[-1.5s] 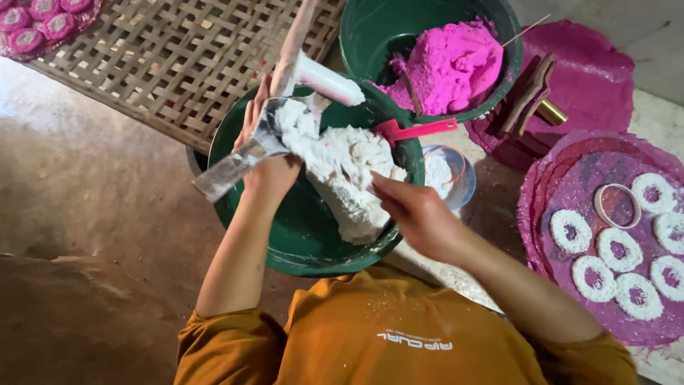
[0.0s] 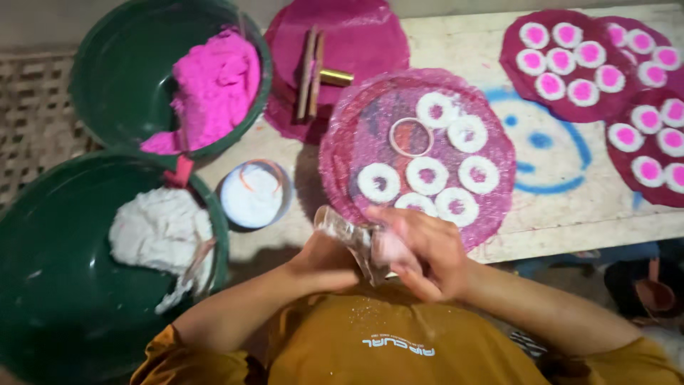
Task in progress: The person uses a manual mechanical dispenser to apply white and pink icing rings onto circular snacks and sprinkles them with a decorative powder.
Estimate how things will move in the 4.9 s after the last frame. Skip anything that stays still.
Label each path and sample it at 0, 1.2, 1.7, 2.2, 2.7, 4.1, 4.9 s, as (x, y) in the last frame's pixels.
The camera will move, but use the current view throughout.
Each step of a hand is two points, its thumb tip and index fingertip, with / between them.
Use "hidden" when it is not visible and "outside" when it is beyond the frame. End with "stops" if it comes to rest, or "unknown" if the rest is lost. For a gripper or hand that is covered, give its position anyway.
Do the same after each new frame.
wooden press with wide brass nozzle (white dough): (366, 246) (398, 120) (389, 77) (397, 82) (392, 95) (506, 109) (379, 144)
small plastic ring mold: (410, 137) (410, 137) (410, 137) (410, 137) (410, 137) (383, 183) (376, 182)
left hand: (379, 266)/(392, 247) (308, 87)/(370, 62) (331, 66)/(343, 65) (341, 72)/(350, 77) (327, 62)/(339, 71) (394, 215)/(370, 160) (281, 118)/(309, 133)
right hand: (395, 262)/(391, 216) (481, 182)/(436, 213) (456, 123)/(457, 156) (447, 120)/(466, 160) (437, 136)/(445, 171) (562, 192)/(503, 175) (423, 162)/(434, 186)

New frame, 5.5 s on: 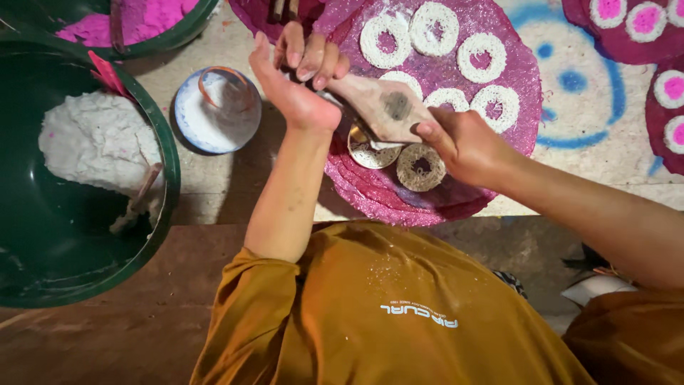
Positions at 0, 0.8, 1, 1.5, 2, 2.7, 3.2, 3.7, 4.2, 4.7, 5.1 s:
wooden press with wide brass nozzle (white dough): (383, 110) (551, 119) (561, 122) outside outside stops
wooden press with narrow brass nozzle (pink dough): (284, 10) (284, 10) (284, 10) (284, 10) (284, 10) (324, 13) (414, 332) (296, 334) outside outside outside
small plastic ring mold: (373, 145) (377, 149) (377, 148) (276, 176) (281, 193) (258, 197) stops
spatula coated in pink dough: (116, 27) (116, 27) (116, 27) (116, 27) (116, 27) (116, 27) (116, 27) (116, 27) (129, 16) (142, 6) (116, 2)
left hand: (259, 38)/(291, 68) (389, 178)/(369, 112) (388, 177)/(367, 115) (294, 197)/(244, 153) (295, 209)/(264, 166) (310, 130)/(288, 74) (407, 344)/(427, 302) (243, 334)/(247, 287) (49, 185)/(57, 164) outside outside
right hand: (420, 125)/(419, 124) (571, 188)/(510, 177) (574, 191)/(513, 184) (423, 12)/(443, 11) outside (408, 75)/(386, 84) (491, 332)/(486, 248) (457, 361)/(459, 305) outside outside outside

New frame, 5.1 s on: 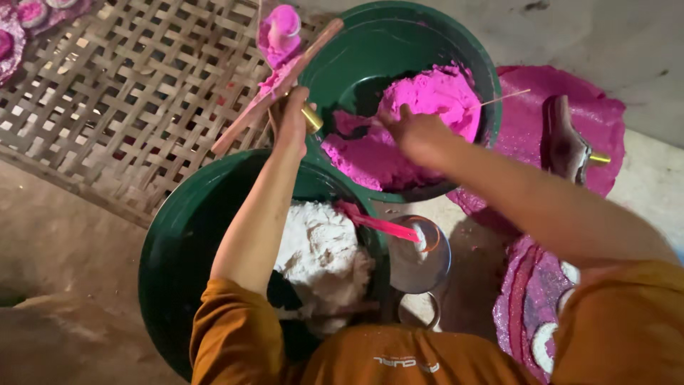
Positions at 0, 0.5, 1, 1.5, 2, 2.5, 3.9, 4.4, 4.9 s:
wooden press with narrow brass nozzle (pink dough): (280, 77) (293, 79) (291, 76) (363, 165) (347, 165) (339, 130) (368, 205) (326, 130) (325, 100)
spatula coated in pink dough: (366, 124) (369, 157) (361, 140) (469, 189) (452, 221) (411, 207) (464, 227) (379, 190) (378, 174)
left hand: (304, 90)/(296, 85) (314, 94)/(308, 90) (309, 89)/(302, 83) (379, 184)/(371, 127) (342, 189)/(338, 158) (367, 160)/(330, 103) (365, 222)/(365, 179) (336, 143)/(306, 91) (330, 116)/(303, 78)
right hand: (404, 137)/(391, 119) (398, 178)/(383, 165) (393, 153)/(385, 148) (512, 211)/(494, 187) (518, 269)/(488, 235) (450, 253)/(443, 217) (427, 268)/(408, 231) (416, 240)/(406, 206) (424, 217)/(418, 185)

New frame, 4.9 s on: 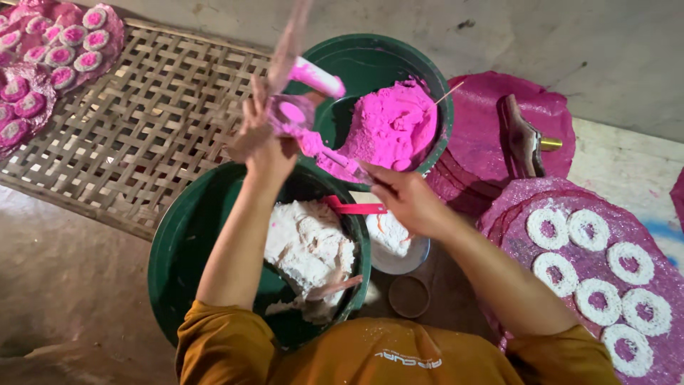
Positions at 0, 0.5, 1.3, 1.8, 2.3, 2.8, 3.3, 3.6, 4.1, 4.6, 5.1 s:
wooden press with narrow brass nozzle (pink dough): (286, 105) (416, 179) (542, 320) (667, 350) (627, 313) (605, 300) (637, 278) (629, 279) (614, 240) (587, 223) outside
round pink mesh sheet with dough rings: (593, 280) (593, 280) (593, 280) (593, 280) (593, 280) (593, 280) (593, 280) (593, 280) (593, 280) (593, 280) (548, 288)
stack of round pink mesh sheets: (577, 278) (577, 278) (577, 278) (577, 278) (577, 278) (577, 278) (577, 278) (577, 278) (577, 278) (577, 278) (533, 300)
left hand: (295, 121)/(269, 92) (391, 238)/(410, 218) (520, 361)/(552, 322) (585, 277)/(648, 236) (551, 231)/(581, 221) (547, 216)/(581, 224) (566, 185)/(594, 193) (562, 189)/(582, 196) (546, 144)/(575, 156) (544, 135)/(572, 149) (469, 214)/(471, 212)
right hand: (378, 186)/(368, 161) (472, 174)/(457, 95) (586, 381)/(656, 322) outside outside/(634, 362) (682, 357)/(629, 366) outside/(641, 325) outside/(633, 322) (669, 267)/(630, 285) (638, 257)/(609, 282) outside/(671, 299)

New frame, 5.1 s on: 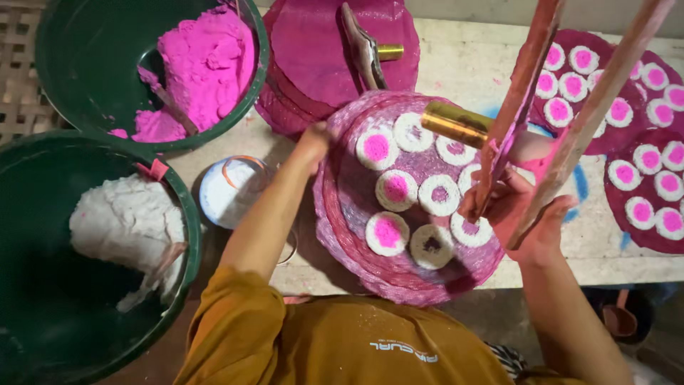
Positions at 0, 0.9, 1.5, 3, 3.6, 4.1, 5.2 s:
wooden press with narrow brass nozzle (pink dough): (524, 134) (404, 158) (397, 140) (452, 145) (493, 152) (492, 147) (445, 104)
left hand: (336, 131)/(342, 129) (308, 82)/(333, 95) (312, 66)/(332, 71) (383, 61)/(400, 79) (430, 72)/(444, 87) (424, 66)/(439, 89) (381, 11)/(398, 30)
right hand: (583, 208)/(479, 167) (447, 169)/(445, 204) (447, 156)/(420, 170) (490, 160)/(484, 195) (539, 169)/(530, 214) (526, 165)/(516, 185) (485, 120)/(476, 148)

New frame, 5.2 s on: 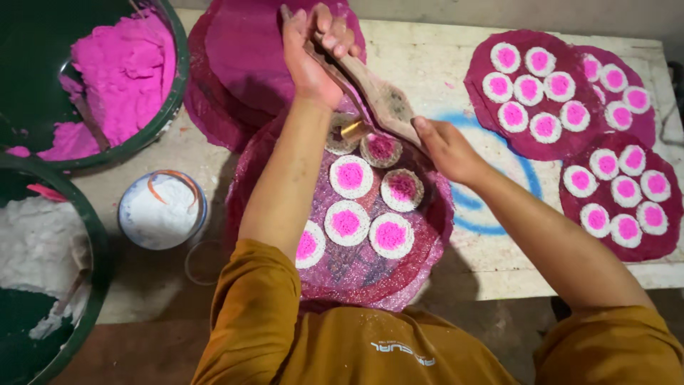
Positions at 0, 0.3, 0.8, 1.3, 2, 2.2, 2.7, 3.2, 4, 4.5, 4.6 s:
wooden press with wide brass nozzle (white dough): (322, 57) (322, 57) (322, 57) (322, 57) (322, 57) (322, 57) (322, 57) (322, 57) (322, 57) (322, 57) (313, 39)
wooden press with narrow brass nozzle (pink dough): (376, 105) (360, 102) (347, 95) (292, 38) (249, 77) stops
round pink mesh sheet with dough rings: (347, 198) (347, 198) (347, 198) (347, 198) (347, 198) (358, 193) (366, 185) (501, 196) (559, 192) stops
left hand: (299, 14)/(319, 33) (275, 26)/(297, 44) (261, 13)/(290, 32) (169, 168)/(190, 178) (236, 219)/(243, 204) (257, 206)/(255, 183) (270, 185)/(261, 166) (414, 148)/(428, 139) (425, 178)/(430, 161) (216, 264)/(192, 256) (219, 258)/(196, 257)
right hand: (417, 119)/(416, 147) (396, 115)/(400, 134) (386, 106)/(393, 131) (307, 71)/(311, 88) (413, 145)/(419, 132) (454, 178)/(459, 174) (439, 169)/(445, 168) (592, 184)/(593, 188) (535, 200)/(540, 191) (341, 81)/(343, 67) (330, 63)/(334, 50)

